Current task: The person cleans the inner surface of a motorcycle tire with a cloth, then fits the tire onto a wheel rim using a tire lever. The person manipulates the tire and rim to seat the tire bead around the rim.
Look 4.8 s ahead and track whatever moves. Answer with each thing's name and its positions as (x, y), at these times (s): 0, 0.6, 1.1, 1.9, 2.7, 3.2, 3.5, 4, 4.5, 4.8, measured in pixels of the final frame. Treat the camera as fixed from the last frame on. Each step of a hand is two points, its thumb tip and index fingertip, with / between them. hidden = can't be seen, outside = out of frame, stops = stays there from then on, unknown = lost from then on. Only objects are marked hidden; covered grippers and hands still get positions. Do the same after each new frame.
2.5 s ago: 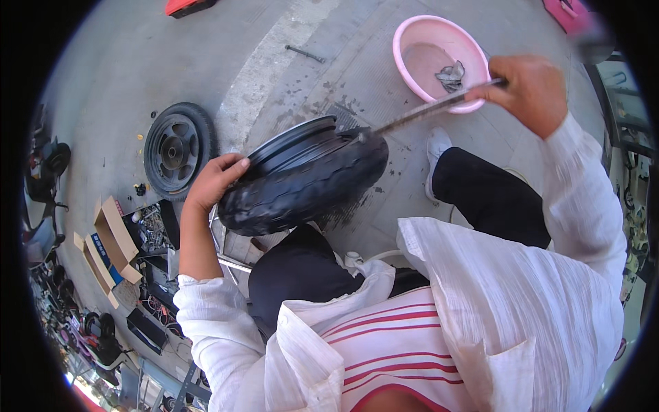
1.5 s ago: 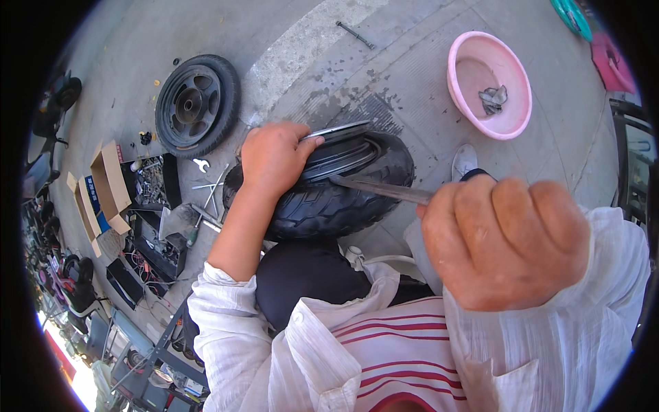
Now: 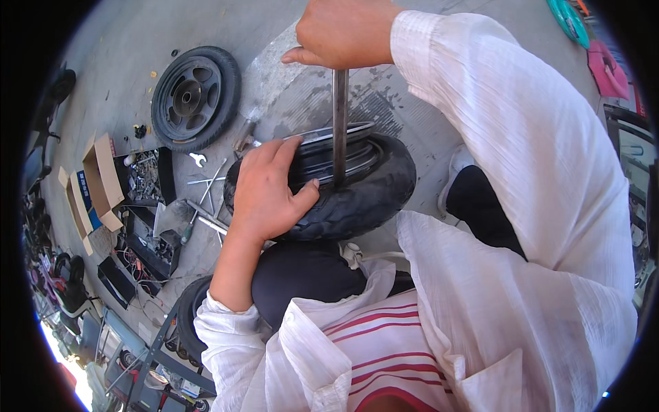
black motorcycle tire on rim with brake disc: (327, 187) (322, 180) (319, 189) (318, 183) (327, 174) (336, 128) (345, 129) (362, 139) (353, 142) (347, 143)
steel tire lever: (340, 113) (379, 118) (332, 172) (349, 124) (367, 139) (536, 78) (520, 141) (551, 154) (551, 156) (513, 177)
left hand: (311, 185)/(296, 140) (303, 168)/(294, 136) (295, 165)/(290, 139) (291, 165)/(287, 146) (288, 182)/(279, 161) (322, 109)/(284, 85) (354, 88)/(296, 64) (375, 122)/(305, 76) (357, 133)/(286, 83) (340, 138)/(275, 90)
right hand: (306, 71)/(335, 52) (414, 94)/(423, 72) (357, 125)/(372, 111) (319, 68)/(353, 68) (381, 86)/(394, 96) (582, 132)/(550, 158) (543, 195)/(522, 184) (557, 188)/(537, 174) (551, 189)/(539, 171) (523, 196)/(525, 182)

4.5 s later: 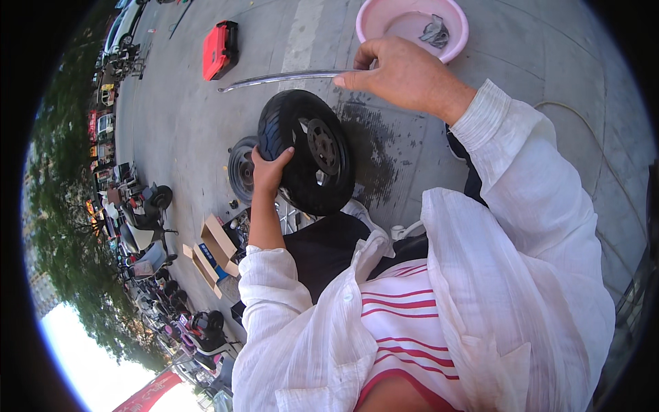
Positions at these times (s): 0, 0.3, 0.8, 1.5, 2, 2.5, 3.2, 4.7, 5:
black motorcycle tire on rim with brake disc: (308, 152) (306, 156) (298, 162) (286, 161) (278, 163) (278, 163) (275, 158) (290, 162) (321, 140)
steel tire lever: (304, 75) (323, 108) (358, 139) (340, 150) (339, 151) (339, 151) (354, 159) (366, 147) (393, 109)
left hand: (290, 150)/(255, 147) (287, 157)/(254, 153) (287, 163)/(255, 159) (275, 157)/(251, 156) (272, 156)/(249, 157) (260, 167)/(245, 165) (248, 176)/(244, 170) (268, 179)/(272, 179) (295, 156)/(303, 157)
right hand: (342, 82)/(364, 72) (364, 104)/(374, 89) (394, 124)/(397, 119) (356, 145)/(357, 143) (330, 148)/(332, 146) (355, 145)/(361, 143) (372, 158)/(381, 152) (372, 140)/(388, 146) (398, 105)/(415, 103)

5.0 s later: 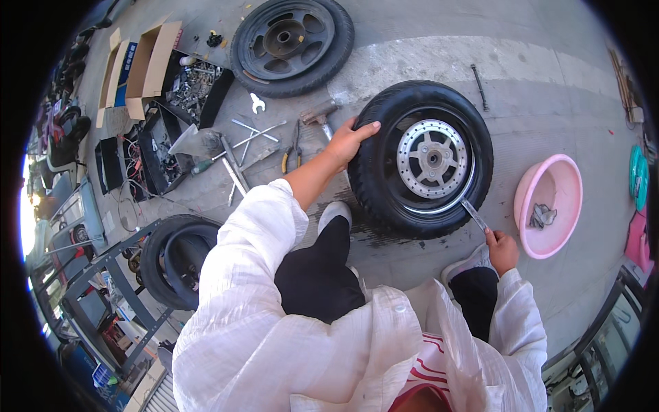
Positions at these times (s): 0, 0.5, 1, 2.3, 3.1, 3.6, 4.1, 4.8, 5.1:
steel tire lever: (477, 217) (477, 210) (506, 212) (485, 213) (474, 209) (478, 213) stops
shiny steel tire lever: (235, 178) (235, 178) (235, 178) (235, 178) (235, 178) (242, 187) (246, 183) (173, 240) (353, 229)
left hand: (378, 125)/(367, 120) (212, 160)/(215, 154) (252, 290)/(256, 288) (262, 264)/(264, 260) (264, 232)/(266, 235) (270, 213)/(268, 218) (264, 195)/(266, 205) (184, 272)/(189, 282) (296, 407)/(297, 403)
right hand: (487, 230)/(490, 240) (492, 233)/(494, 225) (515, 253)/(520, 241) (482, 264)/(504, 237) (478, 247)/(499, 233) (470, 239)/(492, 218) (465, 238)/(490, 218) (441, 208)/(447, 199) (428, 371)/(388, 305)

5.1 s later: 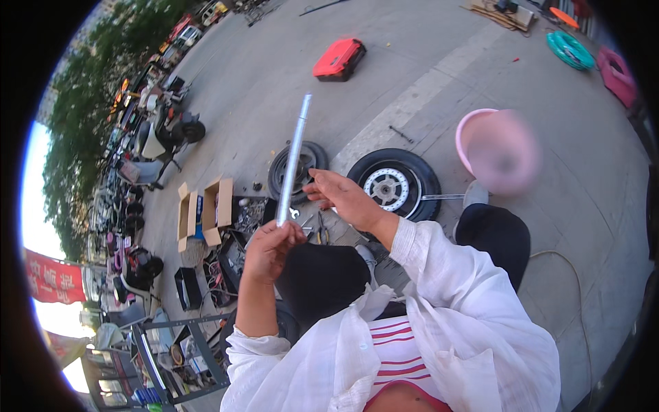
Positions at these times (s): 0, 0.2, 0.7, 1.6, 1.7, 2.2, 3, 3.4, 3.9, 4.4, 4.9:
black motorcycle tire on rim with brake disc: (393, 185) (393, 185) (393, 185) (393, 185) (393, 185) (391, 193) (394, 202) stops
shiny steel tire lever: (293, 162) (342, 154) (348, 180) (400, 168) (400, 163) (399, 162) (400, 158) (392, 149) (383, 147) (391, 135) (410, 136)
left hand: (285, 225)/(290, 237) (349, 234)/(354, 246) (302, 243)/(310, 259) (314, 151)/(310, 145) (320, 145)/(323, 148) (369, 159)/(365, 152) (381, 168)/(394, 149) (384, 167)/(389, 145) (382, 164)/(373, 153) stops
right hand: (322, 178)/(312, 178) (348, 164)/(332, 168) (355, 174)/(353, 175) (414, 194)/(418, 201) (416, 191)/(419, 199) (419, 197)/(422, 206) (415, 189)/(415, 201) (410, 188)/(411, 177) (414, 167)/(411, 165) (400, 139)/(405, 138) (416, 118)/(419, 117)

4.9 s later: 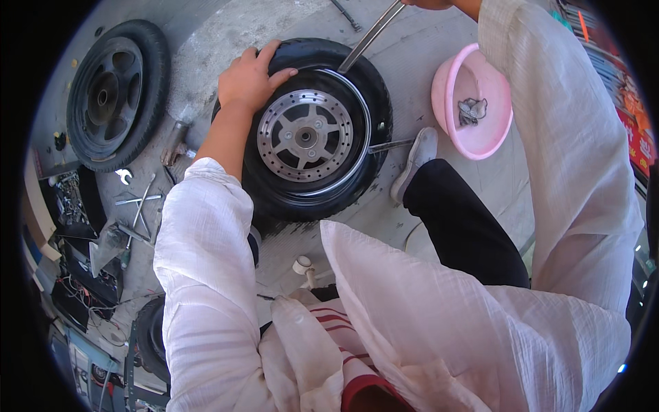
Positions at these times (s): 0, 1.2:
shiny steel tire lever: (373, 34) (394, 76)
left hand: (293, 72)/(277, 44) (327, 64)/(309, 45)
right hand: (409, 16)/(411, 13) (435, 67)/(450, 74)

